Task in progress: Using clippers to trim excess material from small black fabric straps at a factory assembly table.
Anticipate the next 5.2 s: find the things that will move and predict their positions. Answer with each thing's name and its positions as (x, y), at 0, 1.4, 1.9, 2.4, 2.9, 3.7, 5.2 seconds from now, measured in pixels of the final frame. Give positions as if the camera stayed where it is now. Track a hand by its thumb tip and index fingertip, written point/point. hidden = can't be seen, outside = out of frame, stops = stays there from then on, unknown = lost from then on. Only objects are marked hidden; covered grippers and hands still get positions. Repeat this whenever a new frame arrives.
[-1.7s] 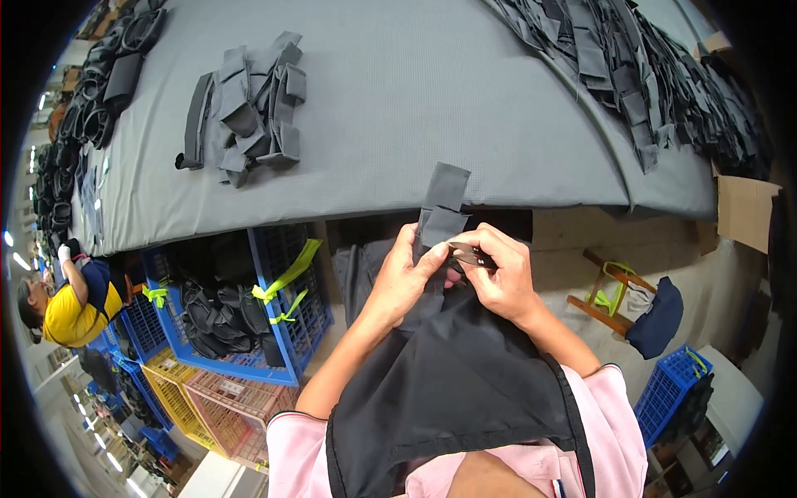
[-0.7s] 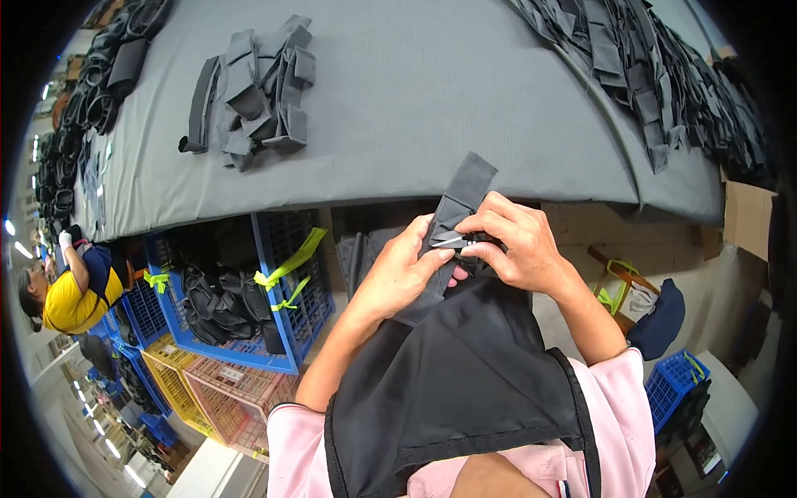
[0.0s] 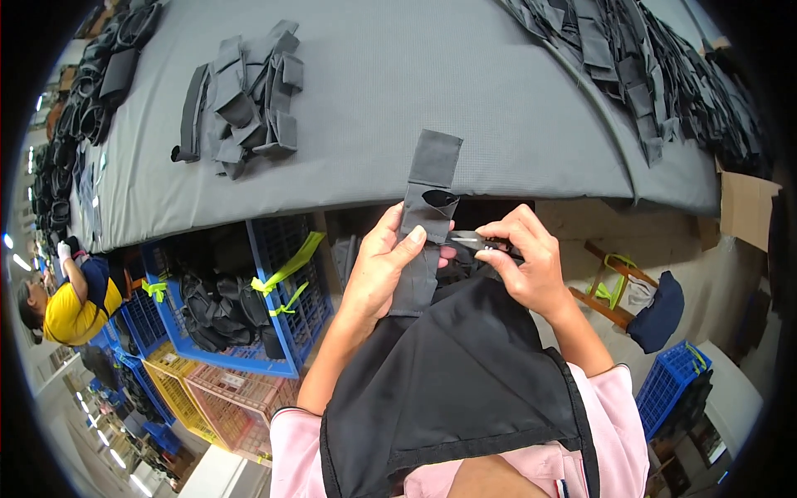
dark gray fabric strap with loops: (426, 224) (436, 220) (440, 221) (447, 224) (448, 227) (421, 214) (389, 184)
thread clippers with orange cord: (479, 242) (480, 202) (489, 207) (467, 205) (462, 210) (508, 181) (451, 267)
left hand: (427, 226)/(432, 206) (440, 227)/(442, 205) (442, 229)/(443, 205) (448, 237)/(443, 198) (451, 242)/(448, 203) (420, 210)/(430, 196) (368, 163)/(393, 160)
right hand: (479, 252)/(485, 232) (484, 209)/(491, 191) (488, 213)/(494, 196) (478, 217)/(479, 194) (478, 220)/(469, 197) (480, 194)/(488, 195) (454, 275)/(460, 259)

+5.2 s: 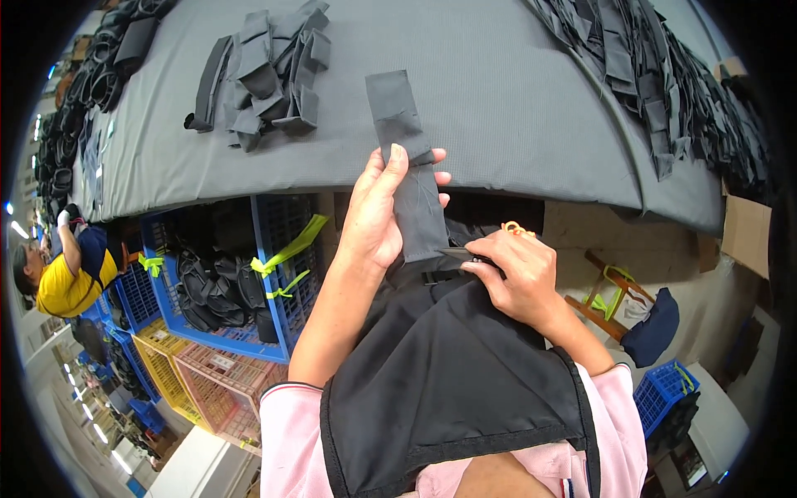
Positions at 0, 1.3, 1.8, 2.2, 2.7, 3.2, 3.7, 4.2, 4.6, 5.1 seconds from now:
dark gray fabric strap with loops: (412, 168) (415, 163) (419, 171) (416, 162) (424, 166) (429, 166) (433, 170) (437, 166) (439, 173) (450, 207)
thread clippers with orange cord: (467, 256) (459, 260) (447, 301) (479, 238) (473, 239) (478, 238) (475, 240) (466, 241) (457, 245) (487, 204)
left hand: (394, 144)/(418, 145) (400, 143)/(416, 141) (405, 140)/(415, 138) (407, 137)/(411, 131) (418, 148)/(426, 145) (422, 148)/(428, 145) (424, 153)/(432, 152) (424, 157)/(436, 154) (424, 160)/(441, 162) (453, 229)/(427, 165)
right hand: (468, 265)/(477, 249) (455, 266)/(462, 251) (459, 274)/(454, 268) (476, 248)/(482, 219) (478, 246)/(480, 226) (485, 251)/(485, 230) (478, 249)/(483, 230) (470, 253)/(475, 233) (465, 255)/(469, 237) (481, 200)/(478, 185)

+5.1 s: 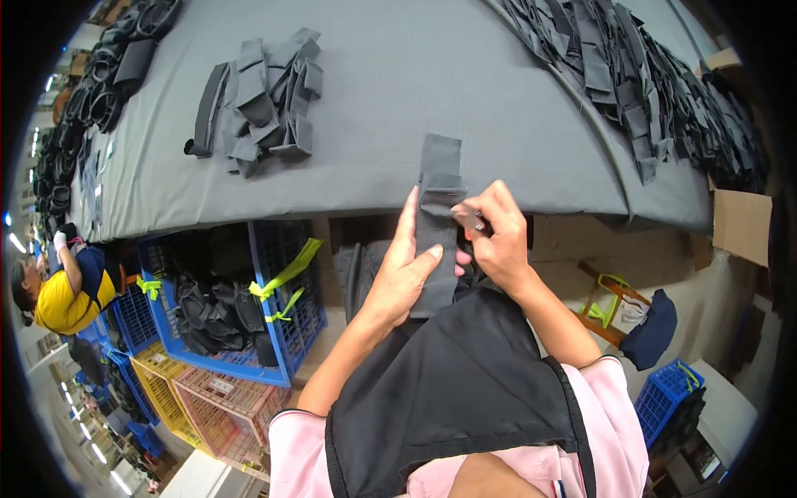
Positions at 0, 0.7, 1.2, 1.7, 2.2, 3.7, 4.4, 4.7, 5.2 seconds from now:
dark gray fabric strap with loops: (437, 227) (439, 241) (435, 243) (438, 244) (439, 247) (432, 224) (435, 225) stops
thread clippers with orange cord: (472, 222) (465, 192) (480, 249) (477, 248) (480, 248) (490, 232) (478, 231) stops
left hand: (441, 247)/(414, 189) (452, 264)/(421, 253) (450, 268)/(439, 237) (448, 269)/(444, 237) (450, 279)/(445, 241) (432, 221)/(414, 196) (438, 232)/(432, 233) (441, 235)/(435, 234) (445, 239)/(438, 236)
right hand: (466, 218)/(462, 204) (452, 199)/(447, 203) (473, 259)/(479, 238) (476, 256)/(480, 241) (478, 258)/(483, 241) (461, 224)/(474, 236) (473, 241)/(485, 213) (468, 244)/(476, 217) (471, 247)/(480, 222)

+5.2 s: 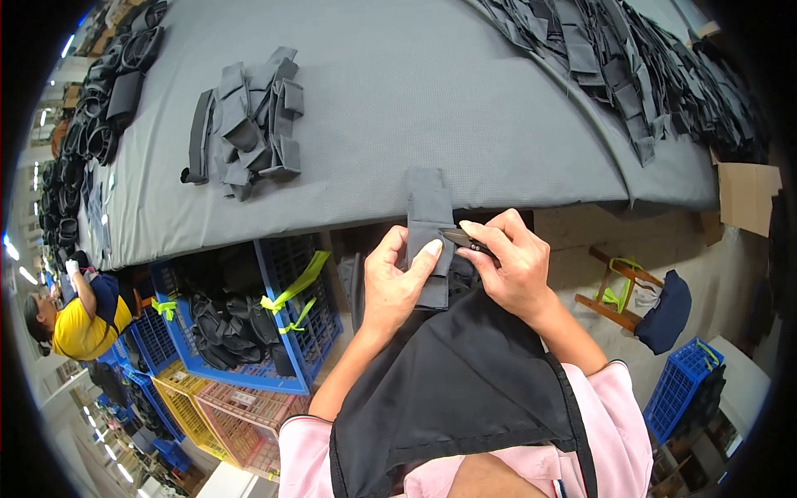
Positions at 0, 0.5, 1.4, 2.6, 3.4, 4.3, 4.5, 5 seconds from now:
dark gray fabric strap with loops: (430, 235) (427, 233) (418, 226) (425, 248) (428, 254) (434, 258) stops
thread clippers with orange cord: (466, 239) (462, 243) (456, 241) (478, 237) (467, 268) (464, 273) (460, 276) (467, 279)
left hand: (437, 245)/(430, 242) (437, 249)/(426, 251) (438, 251)/(419, 252) (416, 230)/(427, 223) (421, 232)/(426, 238) (421, 232)/(407, 265) (426, 233)/(408, 266) unknown
right hand: (465, 250)/(470, 225) (457, 253)/(463, 226) (461, 248)/(463, 228) (465, 249)/(474, 229) (471, 276)/(474, 258) (469, 282)/(476, 264) (462, 286)/(470, 268) (468, 289)/(481, 273)

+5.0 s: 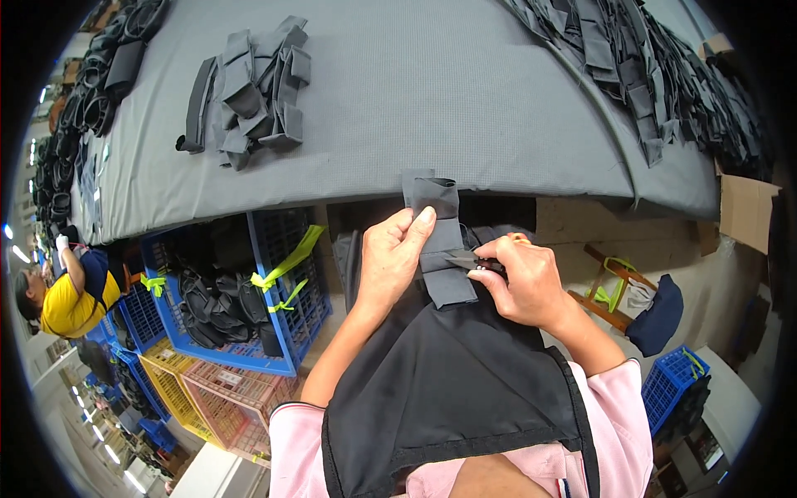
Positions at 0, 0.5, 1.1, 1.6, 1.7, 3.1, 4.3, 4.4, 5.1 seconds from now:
dark gray fabric strap with loops: (442, 237) (442, 237) (439, 237) (436, 237) (442, 238) (357, 162) hidden hidden hidden
thread clippers with orange cord: (472, 261) (464, 260) (472, 260) (498, 234) (483, 231) (533, 190) (529, 89) (507, 127) (489, 151)
dark gray fabric strap with loops: hidden hidden hidden hidden hidden hidden (484, 44) (459, 78) (453, 162)
right hand: (472, 272)/(486, 256) (462, 270)/(477, 256) (465, 267)/(478, 256) (481, 247)/(493, 229) (465, 244)/(475, 232) (508, 182)/(493, 185) (500, 105)/(533, 79) (472, 143)/(509, 114) (466, 159)/(472, 156)

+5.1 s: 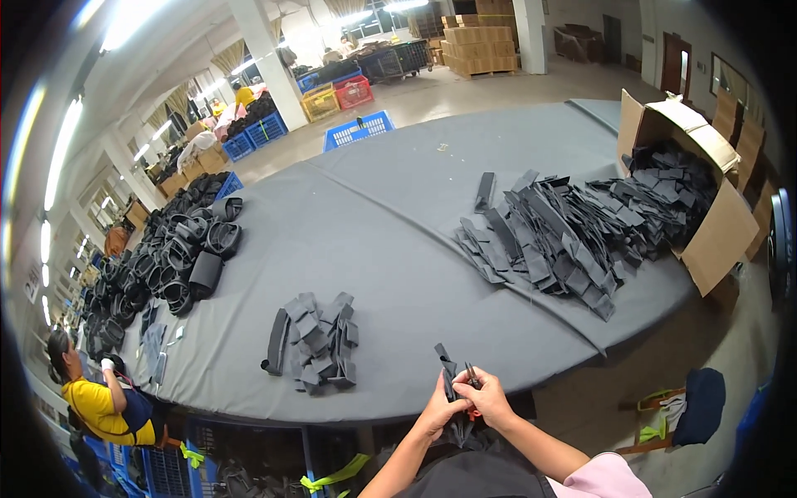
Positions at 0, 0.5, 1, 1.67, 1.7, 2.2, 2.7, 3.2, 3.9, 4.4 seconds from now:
thread clippers with orange cord: (472, 376) (475, 369) (470, 387) (457, 413) (456, 415) (458, 411) (454, 416) (464, 414) (454, 422) (455, 421)
dark gray fabric strap with loops: (452, 388) (452, 387) (451, 405) (439, 431) (439, 432) (441, 433) (442, 436) (437, 436) stops
left hand: (473, 400)/(449, 369) (442, 391)/(429, 366) (436, 397)/(437, 397) (419, 392)/(435, 412) (421, 393)/(435, 413) (426, 394)/(438, 415) (429, 396)/(438, 416) (423, 396)/(439, 423) stops
right hand: (458, 385)/(462, 382) (466, 387)/(469, 376) (471, 395)/(461, 385) (460, 419)/(454, 402) (460, 420)/(454, 404) (466, 419)/(457, 406) (464, 420)/(457, 410) (466, 420)/(459, 412) (463, 430)/(456, 416) (466, 428)/(459, 417)

